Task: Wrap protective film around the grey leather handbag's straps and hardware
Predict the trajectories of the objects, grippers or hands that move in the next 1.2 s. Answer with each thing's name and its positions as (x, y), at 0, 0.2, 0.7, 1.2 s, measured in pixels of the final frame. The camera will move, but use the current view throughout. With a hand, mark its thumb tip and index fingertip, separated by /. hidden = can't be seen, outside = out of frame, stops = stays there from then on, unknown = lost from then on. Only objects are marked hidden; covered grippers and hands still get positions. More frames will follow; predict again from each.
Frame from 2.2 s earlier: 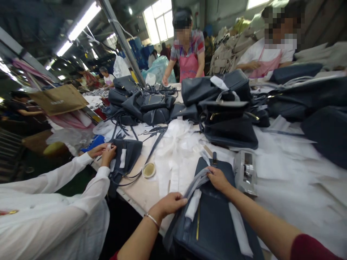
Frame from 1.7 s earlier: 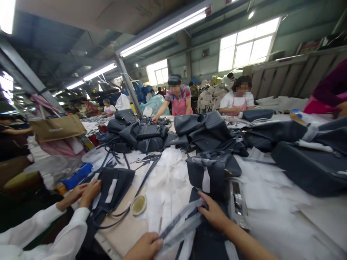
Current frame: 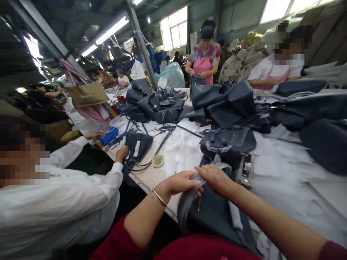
grey leather handbag: (217, 206) (215, 205) (209, 204) (207, 202)
left hand: (202, 184)/(202, 182) (190, 184)/(189, 191) (195, 164)/(192, 171) (190, 168)/(189, 174)
right hand: (206, 175)/(196, 169) (214, 167)/(203, 161) (202, 162)/(193, 151) (203, 158)/(194, 154)

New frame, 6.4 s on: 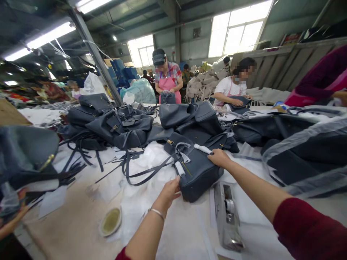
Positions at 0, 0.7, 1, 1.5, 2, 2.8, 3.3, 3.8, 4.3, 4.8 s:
grey leather handbag: (195, 168) outside outside outside outside outside outside outside outside outside
left hand: (181, 178)/(182, 182) (159, 240)/(159, 215) (155, 211)/(162, 199) (164, 226)/(165, 221) (171, 249)/(167, 249) outside outside unknown
right hand: (209, 151)/(211, 156) outside outside outside outside outside outside unknown

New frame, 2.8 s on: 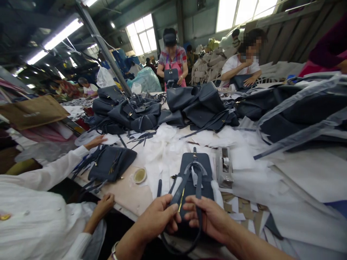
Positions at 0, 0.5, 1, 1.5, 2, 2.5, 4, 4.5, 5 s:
grey leather handbag: (194, 189) (192, 199) (197, 239) (198, 255) outside outside hidden hidden (195, 251)
translucent protective film sleeve: hidden hidden hidden hidden hidden hidden (150, 205) (154, 228) outside
left hand: (180, 205)/(177, 211) (177, 238)/(181, 226) outside outside outside outside (153, 220)/(154, 209) (152, 240)/(155, 237) unknown
right hand: (192, 199)/(187, 201) (189, 239)/(179, 230) outside outside outside outside unknown

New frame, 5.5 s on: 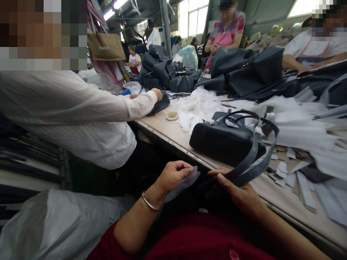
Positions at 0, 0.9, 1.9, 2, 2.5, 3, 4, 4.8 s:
grey leather handbag: (227, 139) (224, 137) (223, 136) (223, 136) (223, 135) (221, 134) (223, 134) (224, 135)
translucent protective film sleeve: (184, 182) (194, 171) (192, 183) (192, 184) (191, 179) (195, 178) (195, 173) (198, 174)
left hand: (195, 171)/(193, 173) (200, 185)/(198, 176) (197, 175)/(196, 178) (198, 176)/(196, 178) (197, 176)/(194, 181) (199, 181)/(195, 184) (200, 179)/(199, 181) (203, 179)/(203, 181)
right hand: (217, 175)/(211, 175) (205, 172)/(200, 174) (206, 175)/(201, 176) (206, 174)/(201, 176) (215, 166)/(210, 169) (222, 152)/(218, 158) (212, 157)/(214, 166) (212, 159)/(209, 166)

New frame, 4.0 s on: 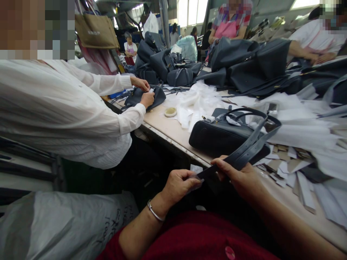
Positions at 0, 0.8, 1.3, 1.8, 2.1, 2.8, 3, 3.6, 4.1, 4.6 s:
translucent protective film sleeve: (195, 175) (199, 175) (195, 191) (201, 184) (201, 186) (206, 186) (208, 178) (208, 179) (207, 181) (205, 187)
left hand: (201, 181)/(200, 182) (204, 181)/(204, 183) (202, 182)/(199, 183) (201, 173)/(200, 175) (197, 166)/(196, 156) (213, 178)/(214, 181) (210, 177)/(209, 181) (209, 179)/(210, 182) (211, 183)/(209, 185) (213, 180)/(212, 186)
right hand: (216, 159)/(217, 168) (215, 161)/(211, 167) (225, 164)/(219, 169) (218, 178)/(222, 188) (218, 182)/(220, 191) (216, 179)/(216, 186) (237, 166)/(224, 174) (313, 141)/(268, 154) (298, 143)/(261, 156) (250, 162)/(228, 164)

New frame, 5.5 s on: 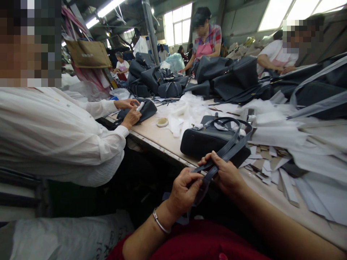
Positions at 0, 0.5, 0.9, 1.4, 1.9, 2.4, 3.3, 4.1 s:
translucent protective film sleeve: (198, 191) (197, 188) (198, 181) (200, 181) (201, 180) (202, 187) (202, 186) (204, 195)
left hand: (201, 183)/(204, 179) (198, 178)/(201, 178) (199, 176)/(199, 176) (199, 176)/(194, 162) (201, 170)/(197, 160) (202, 184)/(199, 177) (199, 181)/(202, 183) (203, 184)/(205, 186)
right hand: (211, 152)/(207, 159) (216, 152)/(209, 159) (218, 154)/(211, 160) (212, 159)/(205, 162) (223, 144)/(211, 153) (217, 154)/(212, 160) (214, 156)/(209, 162) (222, 148)/(212, 155)

